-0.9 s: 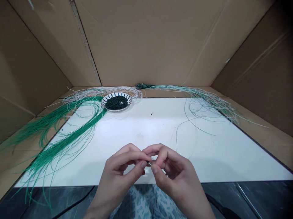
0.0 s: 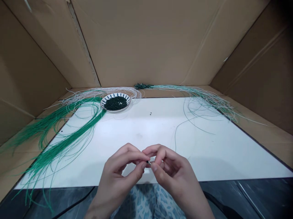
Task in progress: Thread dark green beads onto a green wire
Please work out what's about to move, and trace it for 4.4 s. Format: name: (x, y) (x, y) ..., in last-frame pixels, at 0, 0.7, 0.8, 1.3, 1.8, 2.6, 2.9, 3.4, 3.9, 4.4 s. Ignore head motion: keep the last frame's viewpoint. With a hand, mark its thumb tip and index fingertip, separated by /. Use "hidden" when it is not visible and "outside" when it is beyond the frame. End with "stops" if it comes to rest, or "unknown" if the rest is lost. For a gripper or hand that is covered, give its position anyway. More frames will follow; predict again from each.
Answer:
green wire strung with dark beads: (157, 167) (157, 165) (157, 165) (157, 166) (154, 166) (157, 163) (166, 152) (164, 153) (179, 154) (176, 174)
dark green bead: hidden hidden hidden hidden hidden hidden hidden hidden (153, 140) (155, 162)
left hand: (145, 162)/(153, 161) (145, 164)/(154, 166) (146, 163)/(153, 166) (148, 163)/(152, 166) (146, 162)/(151, 158) (145, 157)/(148, 165) (125, 114)/(124, 109) (119, 103)/(117, 101) (155, 138)/(151, 134) (155, 161)/(152, 156)
right hand: (148, 160)/(156, 172) (146, 161)/(154, 172) (146, 162)/(154, 171) (146, 161)/(153, 170) (145, 161)/(149, 167) (148, 159)/(148, 163) (156, 144)/(157, 150) (156, 148)/(153, 151) (167, 146)/(165, 153) (158, 164)/(157, 169)

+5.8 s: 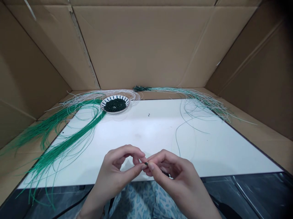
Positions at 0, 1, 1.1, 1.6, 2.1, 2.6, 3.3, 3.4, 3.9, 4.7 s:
green wire strung with dark beads: (164, 172) (158, 163) (157, 161) (158, 163) (172, 149) (174, 150) (177, 170) (174, 169) (165, 169) (163, 170)
dark green bead: (146, 164) (149, 158) (149, 157) hidden hidden hidden hidden hidden hidden hidden
dark green bead: (148, 116) (148, 116) (148, 116) (148, 116) (148, 116) (150, 126) (154, 156) (152, 156) (148, 157) (147, 157)
left hand: (145, 164)/(145, 160) (147, 160)/(150, 153) (146, 158)/(148, 164) (143, 155)/(145, 163) (152, 118)/(150, 116) (154, 113)/(151, 111) (156, 151)/(155, 160) (154, 152)/(154, 160) (150, 153)/(150, 159) (151, 154)/(149, 158)
right hand: (145, 162)/(145, 170) (148, 157)/(149, 158) (146, 159)/(148, 157) (144, 158)/(145, 160) (162, 142)/(165, 147) (164, 143)/(165, 149) (161, 159)/(164, 166) (159, 160)/(162, 167) (150, 160)/(153, 167) (149, 158)/(151, 166)

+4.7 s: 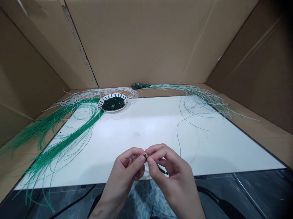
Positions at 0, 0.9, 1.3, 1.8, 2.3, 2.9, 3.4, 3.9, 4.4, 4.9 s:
left hand: (148, 153)/(147, 157) (148, 153)/(146, 156) (149, 155)/(148, 158) (147, 155)/(146, 158) (146, 156)/(147, 159) (147, 158)/(149, 159) (148, 160)/(151, 158) (147, 158)/(148, 164) (149, 158)/(148, 164) (147, 157)/(146, 161)

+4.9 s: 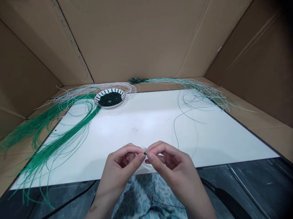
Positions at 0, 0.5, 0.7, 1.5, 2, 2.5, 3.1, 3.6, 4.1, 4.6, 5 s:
green wire strung with dark beads: (158, 160) (157, 158) (155, 157) (153, 154) (154, 151) (156, 156) (153, 160) (154, 162) (155, 163) (159, 162) (158, 160)
left hand: (146, 152)/(145, 156) (145, 154)/(145, 159) (144, 152)/(143, 159) (141, 148)/(141, 155) (140, 146)/(140, 153) (143, 152)/(144, 157) (139, 143)/(140, 141) (141, 146)/(139, 142) (143, 147)/(138, 142) (145, 151)/(140, 142) (145, 152)/(142, 142)
right hand: (146, 152)/(147, 160) (142, 156)/(146, 157) (139, 158)/(142, 157) (139, 152)/(141, 154) (143, 148)/(145, 152) (144, 154)/(145, 157) (138, 153)/(139, 158) (140, 154)/(141, 158) (141, 156)/(142, 160) (144, 155)/(146, 160) (146, 154)/(145, 160)

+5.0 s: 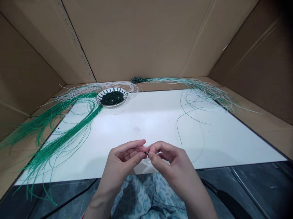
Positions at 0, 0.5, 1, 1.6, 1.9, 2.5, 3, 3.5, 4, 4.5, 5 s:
green wire strung with dark beads: (161, 161) (160, 161) (160, 160) (160, 161) (160, 161) (161, 162) (162, 162) (159, 161) (157, 157) (154, 155) (135, 143)
left hand: (147, 152)/(144, 142) (149, 151)/(145, 142) (146, 151)/(147, 142) (145, 151)/(147, 143) (146, 150)/(144, 143) (147, 150)/(144, 142) (148, 151)/(145, 145) (147, 151)/(146, 144) (144, 148)/(142, 139) (143, 148)/(141, 141) (125, 134)/(124, 132)
right hand: (148, 154)/(148, 160) (147, 154)/(147, 159) (147, 154)/(148, 160) (146, 153)/(149, 160) (146, 153)/(149, 160) (148, 154)/(148, 160) (148, 154)/(149, 160) (147, 151)/(147, 159) (143, 150)/(144, 155) (142, 150)/(146, 156) (151, 140)/(147, 138)

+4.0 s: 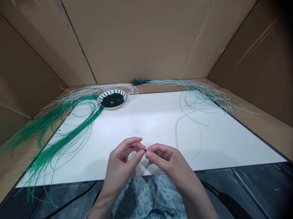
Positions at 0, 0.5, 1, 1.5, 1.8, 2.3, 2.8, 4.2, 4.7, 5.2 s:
green wire strung with dark beads: (157, 158) (153, 156) (135, 145) (139, 142) (139, 146) (137, 148) (138, 153) (141, 164) (142, 167) (142, 163)
left hand: (144, 149)/(142, 140) (143, 149)/(141, 142) (125, 135)/(125, 134) (123, 137)/(119, 137) (118, 140)/(121, 139) (116, 145)/(116, 141) (117, 148)/(117, 147) (134, 163)/(137, 168) (129, 167)/(138, 170) (137, 164)/(139, 162)
right hand: (143, 151)/(144, 157) (141, 151)/(146, 157) (151, 142)/(147, 140) (152, 145)/(150, 147) (154, 145)/(153, 151) (150, 152)/(146, 152) (146, 155)/(145, 156) (148, 162)/(150, 167) (149, 163)/(150, 169) (150, 160)/(151, 166)

